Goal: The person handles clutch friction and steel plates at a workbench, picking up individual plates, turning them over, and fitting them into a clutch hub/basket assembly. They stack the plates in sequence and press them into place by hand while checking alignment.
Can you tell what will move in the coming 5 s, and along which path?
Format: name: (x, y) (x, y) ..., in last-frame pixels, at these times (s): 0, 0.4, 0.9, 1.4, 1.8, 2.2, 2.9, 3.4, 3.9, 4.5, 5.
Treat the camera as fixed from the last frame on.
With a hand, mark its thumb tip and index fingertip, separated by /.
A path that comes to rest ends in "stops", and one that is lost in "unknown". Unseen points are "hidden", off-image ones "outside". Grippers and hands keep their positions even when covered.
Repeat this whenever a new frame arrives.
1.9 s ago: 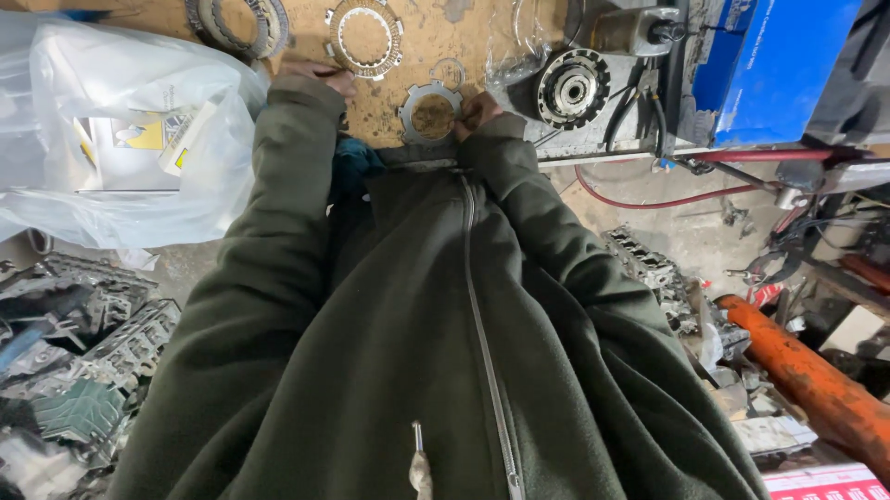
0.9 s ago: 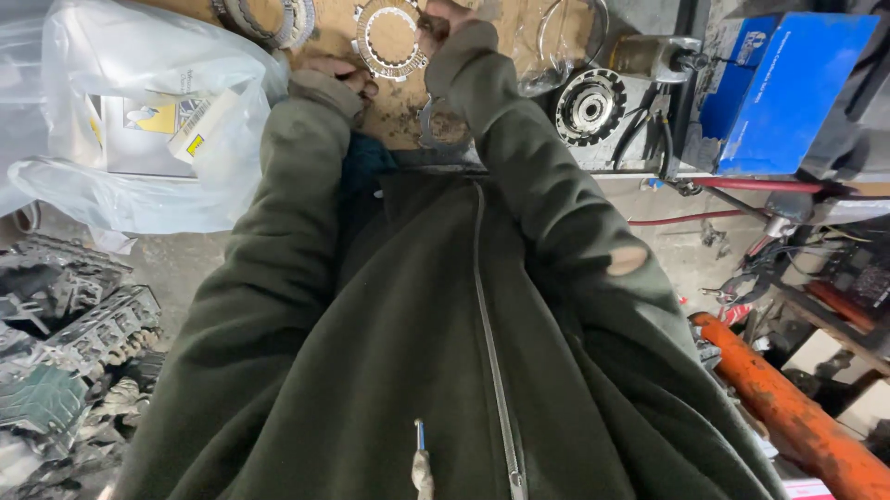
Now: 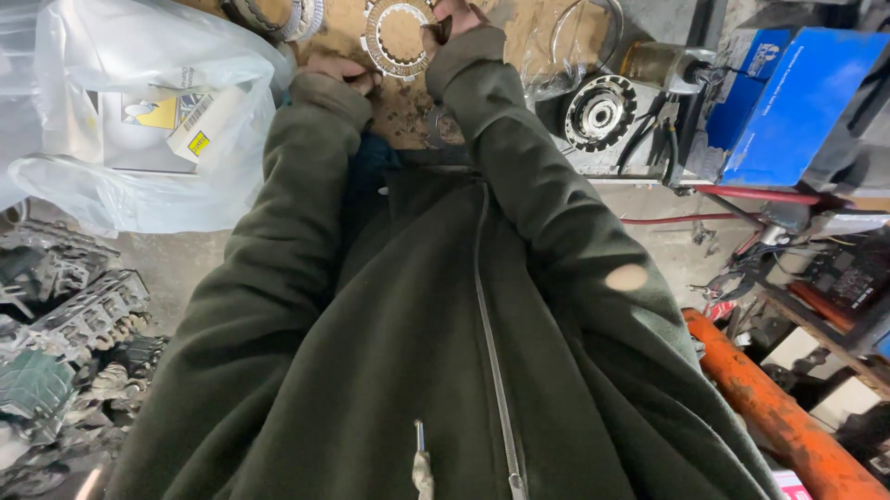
silver tabbed steel clutch plate: (448, 122) (448, 122) (448, 122) (448, 122) (452, 127) (448, 139) (435, 119) (414, 65) (406, 58) stops
left hand: (374, 77)/(363, 74) (382, 77)/(367, 72) (373, 86)/(369, 76) (371, 86)/(374, 81) (373, 83)/(375, 82) (372, 84)/(375, 83) (370, 100)/(377, 91) (367, 96)/(377, 91) (371, 98)/(382, 94) (380, 91)/(379, 91) (380, 91)/(368, 85)
right hand: (426, 24)/(440, 10) (427, 21)/(438, 12) (435, 22)/(439, 6) (455, 69)/(462, 50) (472, 129)/(478, 100) (470, 134)/(472, 118) (461, 128)/(462, 124) (442, 83)/(447, 71) (435, 71)/(439, 61) (430, 64)/(434, 49) (428, 54)/(439, 41)

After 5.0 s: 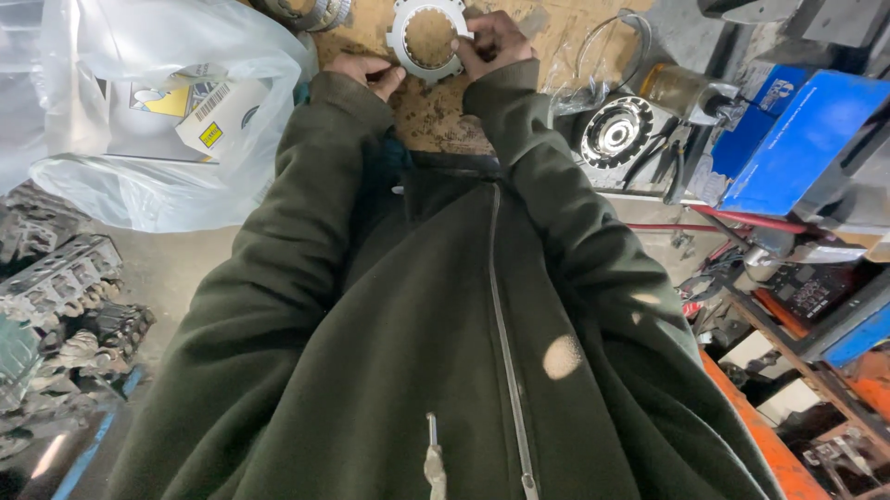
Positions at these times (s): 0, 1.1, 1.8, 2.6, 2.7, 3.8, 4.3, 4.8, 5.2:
teal shop rag: (385, 160) (385, 160) (385, 160) (366, 154) (362, 159) (521, 256) (451, 174) (436, 166) (434, 173)
left hand: (401, 74)/(387, 66) (399, 72)/(395, 71) (401, 66)/(394, 69) (360, 157)/(353, 131) (355, 169)/(346, 148) (471, 219)/(457, 217) (442, 173)/(434, 146) (437, 171)/(427, 144) (436, 178)/(427, 150)
right hand: (455, 39)/(468, 27) (463, 20)/outside (468, 61)/(475, 20) (512, 206)/(516, 185) (518, 215)/(520, 190) (499, 299)/(498, 247) (590, 168)/(630, 126) (588, 163)/(618, 116) (597, 163)/(632, 118)

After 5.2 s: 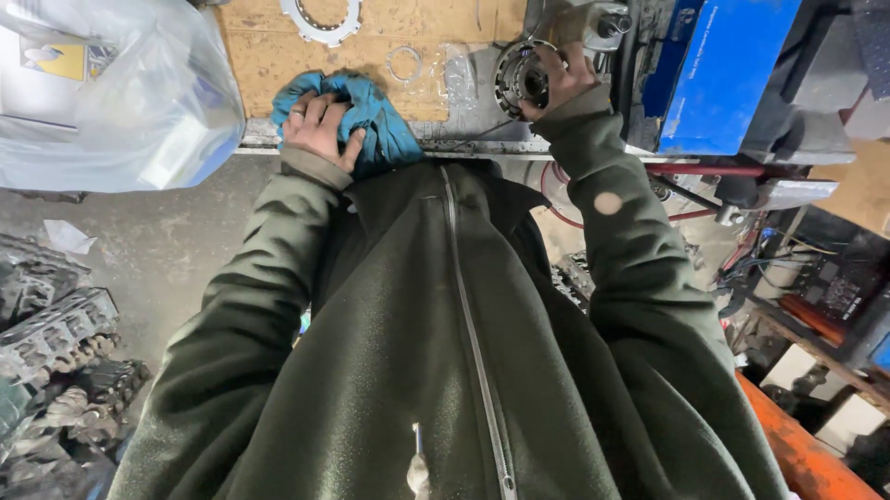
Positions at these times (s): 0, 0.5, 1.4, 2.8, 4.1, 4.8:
teal shop rag: (350, 119) (361, 121) (360, 113) (359, 106) (349, 75) (349, 75)
thick steel roller bearing ring: (531, 81) (541, 85) (544, 74) (539, 74) (456, 108) (453, 98)
left hand: (362, 135)/(347, 106) (348, 111)/(330, 101) (348, 119)/(336, 109) (352, 112)/(341, 102) (437, 117)/(434, 112) (429, 105)/(445, 90)
right hand: (524, 105)/(542, 47) (536, 113)/(555, 59) (527, 103)/(548, 44) (519, 104)/(542, 49) (445, 144)/(459, 74) (480, 130)/(430, 55)

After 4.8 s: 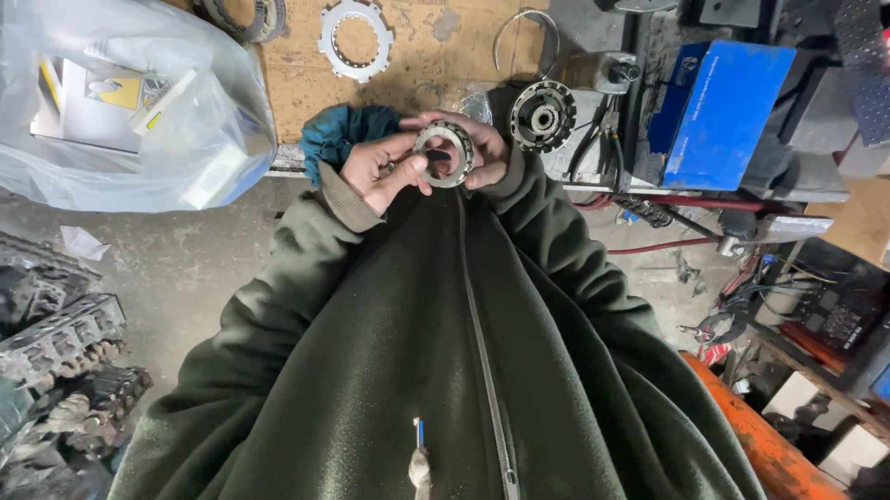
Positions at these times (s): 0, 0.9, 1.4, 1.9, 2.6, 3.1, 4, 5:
silver tabbed steel clutch plate: (356, 40) (356, 40) (356, 40) (356, 40) (356, 40) (356, 40) (346, 43) (357, 64)
thick steel roller bearing ring: (445, 153) (436, 140) (431, 138) (441, 116) (399, 77) (396, 74) (346, 51) (358, 62)
flat steel washer ring: (441, 156) (427, 139) (419, 139) (379, 146) (375, 142) (371, 144) stops
left hand: (422, 161)/(438, 146) (415, 144)/(417, 143) (406, 142)/(406, 146) (370, 146)/(357, 145) (368, 145)/(361, 138) (367, 149)/(359, 141) (331, 63)/(322, 53) (341, 70)/(317, 55)
right hand: (470, 182)/(425, 113) (456, 162)/(417, 108) (447, 159)/(414, 105) (443, 129)/(438, 84) (383, 100)/(398, 37) (382, 100)/(394, 36) (349, 85)/(339, 13) (376, 57)/(393, 37)

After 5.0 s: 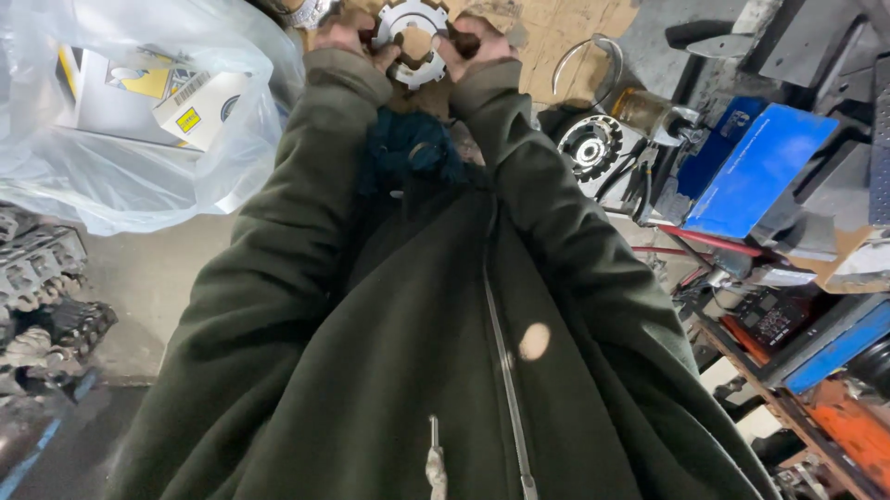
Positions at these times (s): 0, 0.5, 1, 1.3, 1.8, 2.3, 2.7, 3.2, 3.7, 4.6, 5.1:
silver tabbed steel clutch plate: (413, 44) (413, 44) (473, 80) (525, 127) (565, 174) (549, 187) (538, 190) (529, 189) (522, 186) (504, 199) (499, 204)
thick steel roller bearing ring: (414, 42) (414, 41) (477, 80) (526, 133) (556, 193) (527, 218) (517, 220) (504, 219) hidden hidden hidden
left hand: (394, 48)/(370, 25) (395, 53)/(376, 30) (449, 94)/(440, 57) (468, 153)/(483, 105) (495, 234)/(511, 154) (478, 254)/(481, 177) (469, 250)/(453, 183) (461, 250)/(461, 178) (467, 220)/(461, 174) (495, 216)/(505, 190) (506, 212)/(516, 195)
right hand: (437, 41)/(458, 20) (434, 49)/(446, 28) (506, 91)/(502, 63) (564, 136)/(562, 95) (596, 203)/(597, 138) (496, 264)/(549, 195) (495, 268)/(532, 187) (484, 265)/(528, 190) (555, 221)/(576, 162) (539, 227)/(562, 184) (525, 229)/(540, 198)

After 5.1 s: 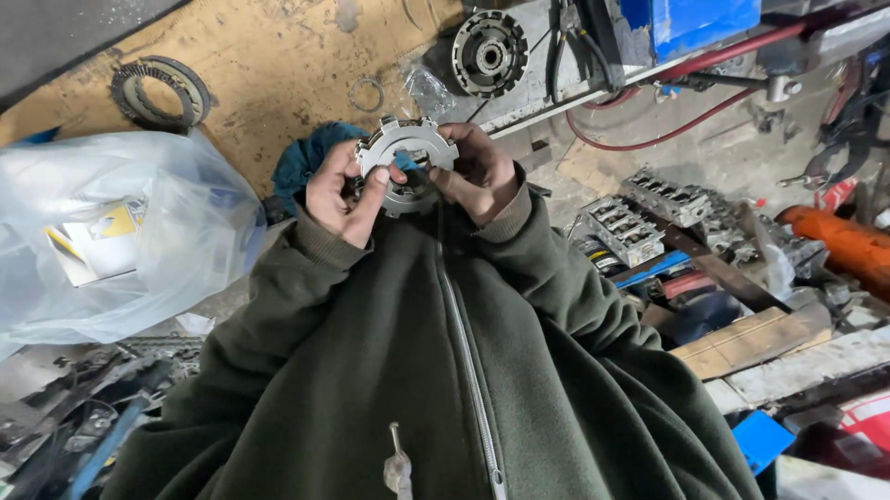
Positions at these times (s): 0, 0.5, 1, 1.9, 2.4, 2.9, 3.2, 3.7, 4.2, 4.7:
silver tabbed steel clutch plate: (409, 165) (403, 163) (400, 158) (392, 159) (395, 158) (399, 160) (428, 160) (447, 159) (444, 157) (430, 172)
left hand: (382, 171)/(383, 151) (376, 163)/(376, 141) (369, 162)/(372, 148) (356, 174)/(351, 134) (361, 173)/(352, 132) (367, 181)/(360, 138) (402, 178)/(390, 122) (426, 178)/(406, 115) (410, 166)/(402, 109) (395, 172)/(400, 114)
right hand: (434, 173)/(435, 136) (450, 164)/(437, 129) (450, 161)/(434, 123) (416, 180)/(425, 115) (422, 165)/(427, 107) (430, 175)/(435, 120) (460, 171)/(464, 120) (474, 167)/(473, 122) (480, 171)/(480, 125) (463, 182)/(486, 139)

